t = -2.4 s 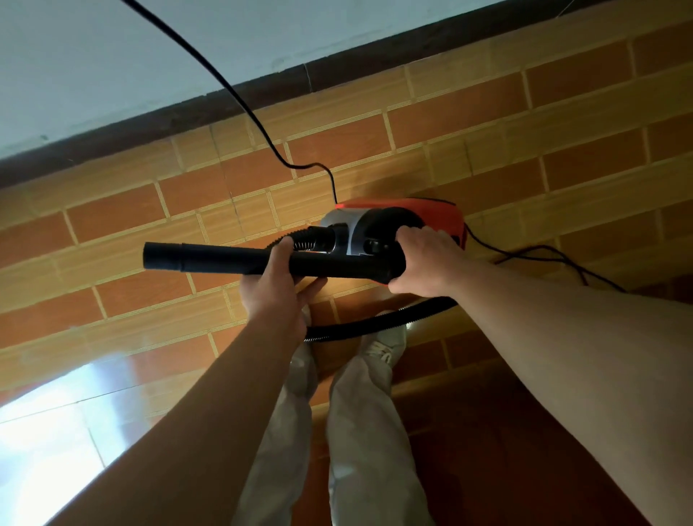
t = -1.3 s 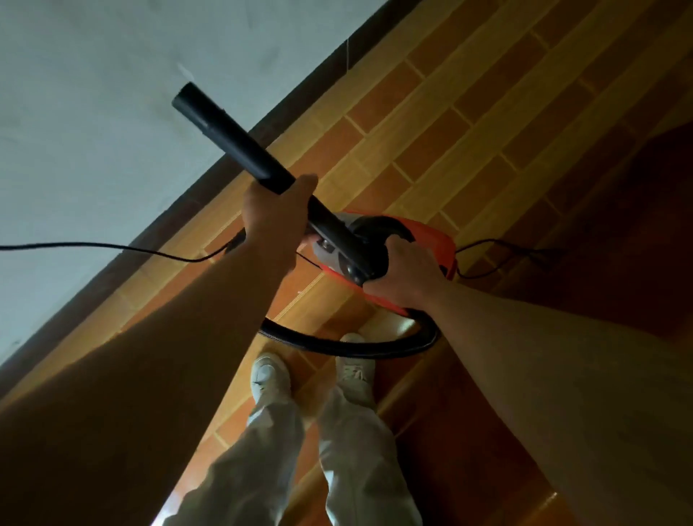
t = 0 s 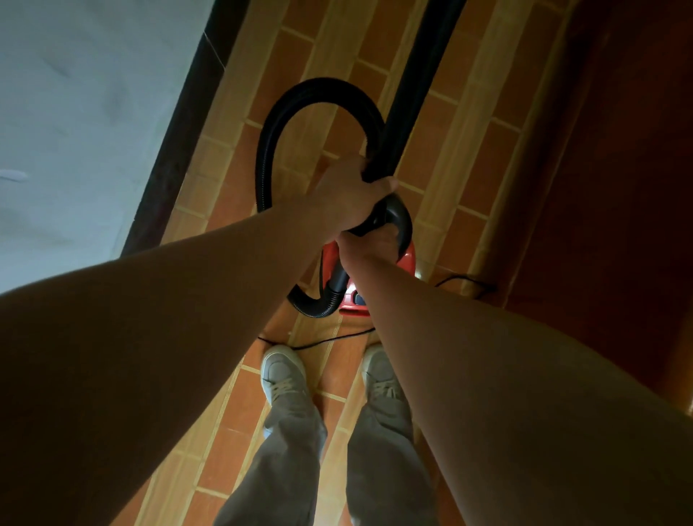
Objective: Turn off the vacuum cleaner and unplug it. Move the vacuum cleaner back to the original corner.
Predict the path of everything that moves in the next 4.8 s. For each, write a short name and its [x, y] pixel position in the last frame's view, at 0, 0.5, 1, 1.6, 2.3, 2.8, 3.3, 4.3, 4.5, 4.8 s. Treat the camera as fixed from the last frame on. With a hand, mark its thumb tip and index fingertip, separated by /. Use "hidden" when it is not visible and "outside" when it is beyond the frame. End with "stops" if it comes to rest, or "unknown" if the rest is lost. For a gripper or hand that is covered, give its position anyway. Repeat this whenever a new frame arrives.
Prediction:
red and black vacuum cleaner: [370, 249] [361, 253] [360, 250] [363, 249] [355, 254] stops
black vacuum wand with hose: [392, 146] [394, 170] [394, 190] [360, 189] [355, 185] hidden hidden hidden hidden hidden
black power cord with plug: [314, 344] [314, 344] [314, 344] [314, 344] [314, 344] [314, 344] [314, 344] [159, 341] [161, 352] [175, 358]
left hand: [395, 177]/[381, 177] [393, 193]/[381, 182] [367, 211]/[364, 188] [339, 196]/[340, 189] [339, 197]/[341, 191] [20, 422]/outside unknown
right hand: [330, 222]/[367, 229] [343, 224]/[366, 228] [340, 222]/[363, 227] [364, 198]/[383, 203] [390, 181]/[390, 201] [142, 295]/[188, 255] unknown

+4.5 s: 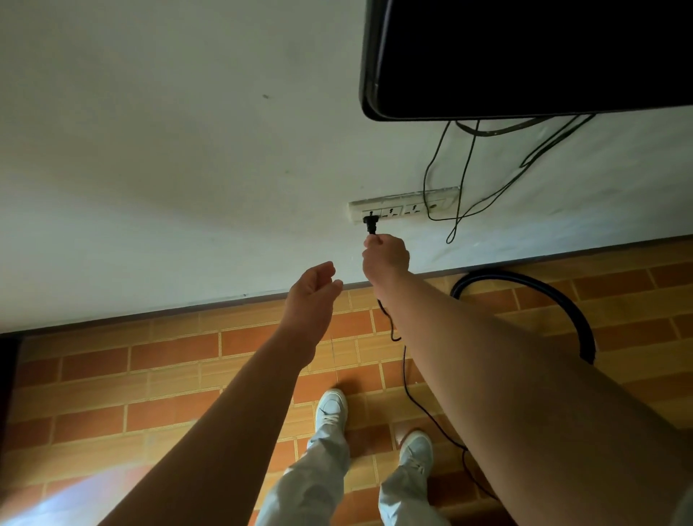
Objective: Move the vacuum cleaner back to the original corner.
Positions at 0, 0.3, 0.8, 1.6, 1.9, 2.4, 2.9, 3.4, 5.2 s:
black power cord with plug: [391, 323] [392, 332] [404, 355] [419, 443] [388, 428] [373, 443] [369, 448] [380, 429] [430, 486]
left hand: [337, 283]/[333, 265] [346, 288]/[340, 269] [387, 325]/[396, 311] [469, 423]/[475, 416] [434, 391]/[440, 390] [411, 380]/[418, 377] [406, 379]/[411, 378] [410, 368]/[413, 359] [481, 460]/[487, 466]
right hand: [375, 235]/[366, 244] [378, 238]/[367, 246] [451, 312]/[440, 319] [504, 442]/[500, 446] [454, 408]/[448, 411] [436, 416]/[442, 409] [436, 415]/[443, 409] [430, 388]/[432, 389] [470, 483]/[475, 492]

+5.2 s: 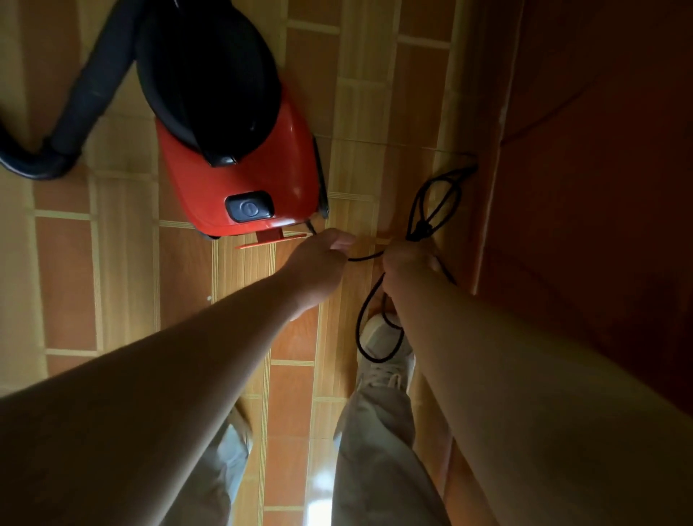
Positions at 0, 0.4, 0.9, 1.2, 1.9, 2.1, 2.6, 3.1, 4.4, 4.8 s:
red and black vacuum cleaner: [230, 130] [230, 130] [230, 130] [230, 130] [230, 130] [230, 130] [227, 120] [227, 101] hidden hidden
black vacuum wand with hose: [106, 60] [106, 60] [106, 60] [106, 60] [106, 60] [222, 69] [239, 76] [245, 30] hidden hidden
black power cord with plug: [414, 244] [404, 237] [365, 166] [349, 93] outside outside outside outside hidden hidden
left hand: [336, 250]/[355, 234] [331, 249]/[345, 233] [288, 222]/[307, 203] [185, 146]/[208, 113] [33, 14]/outside [60, 3]/outside [133, 29]/[133, 35] outside unknown
right hand: [389, 253]/[408, 242] [384, 228]/[389, 227] [339, 179]/[334, 183] [316, 118]/[312, 135] [176, 1]/[201, 13] [163, 11]/[210, 14] [163, 62]/[183, 53] outside/[188, 22] unknown

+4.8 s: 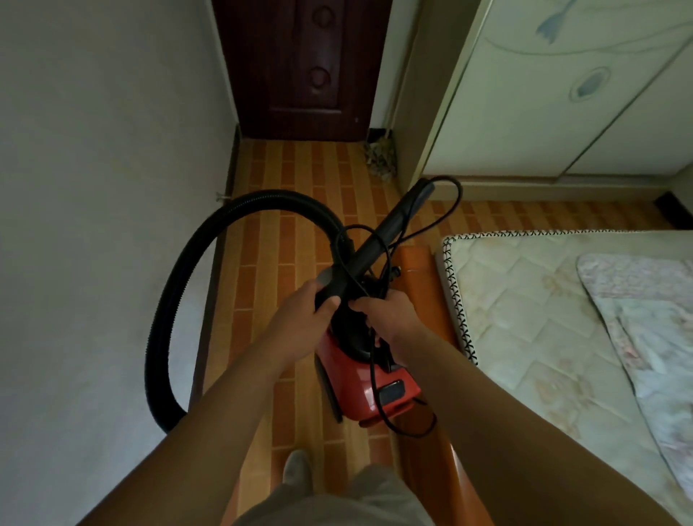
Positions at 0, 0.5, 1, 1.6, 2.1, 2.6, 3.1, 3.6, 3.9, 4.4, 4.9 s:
red and black vacuum cleaner: [363, 352] [386, 244] [387, 179] [424, 124] [464, 104] [486, 81] [529, 94] [596, 94] [628, 94] [679, 111] outside
black vacuum wand with hose: [346, 277] [380, 177] [386, 125] [445, 88] [491, 74] [527, 61] [571, 76] [629, 81] [660, 86] outside outside
black power cord with plug: [387, 277] [415, 178] [417, 119] [466, 76] [509, 60] [538, 44] [583, 65] [651, 68] [682, 73] outside outside
left hand: [336, 294]/[333, 286] [378, 175]/[372, 181] [382, 110]/[380, 118] [441, 66]/[439, 74] [486, 50]/[483, 61] [519, 35]/[517, 47] [571, 49]/[566, 63] [633, 57]/[625, 69] [665, 63]/[659, 74] outside outside
right hand: [352, 302]/[356, 302] [385, 193]/[388, 199] [391, 126]/[396, 133] [442, 79]/[446, 83] [485, 63]/[487, 69] [516, 44]/[517, 51] [564, 62]/[564, 69] [627, 68]/[629, 70] [662, 72]/[664, 72] outside outside

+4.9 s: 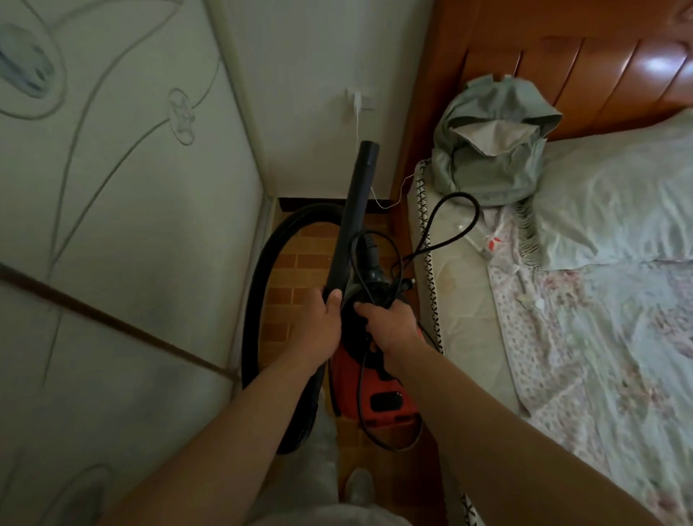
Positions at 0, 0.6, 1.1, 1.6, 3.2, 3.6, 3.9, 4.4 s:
red and black vacuum cleaner: [372, 356] [353, 239] [350, 212] [335, 227] [329, 237] stops
black vacuum wand with hose: [338, 280] [327, 188] [322, 170] [314, 193] [321, 214] stops
black power cord with plug: [394, 287] [372, 192] [355, 175] [341, 198] [341, 214] stops
left hand: [336, 285]/[332, 288] [325, 189]/[325, 197] [322, 171]/[320, 179] [313, 193]/[313, 200] [317, 220]/[314, 224] [317, 218]/[315, 223] [317, 218]/[317, 226] [321, 218]/[321, 219]
right hand: [356, 304]/[362, 308] [343, 209]/[347, 210] [333, 188]/[338, 195] [324, 209]/[327, 212] [325, 220]/[336, 223] [326, 218]/[342, 222] stops

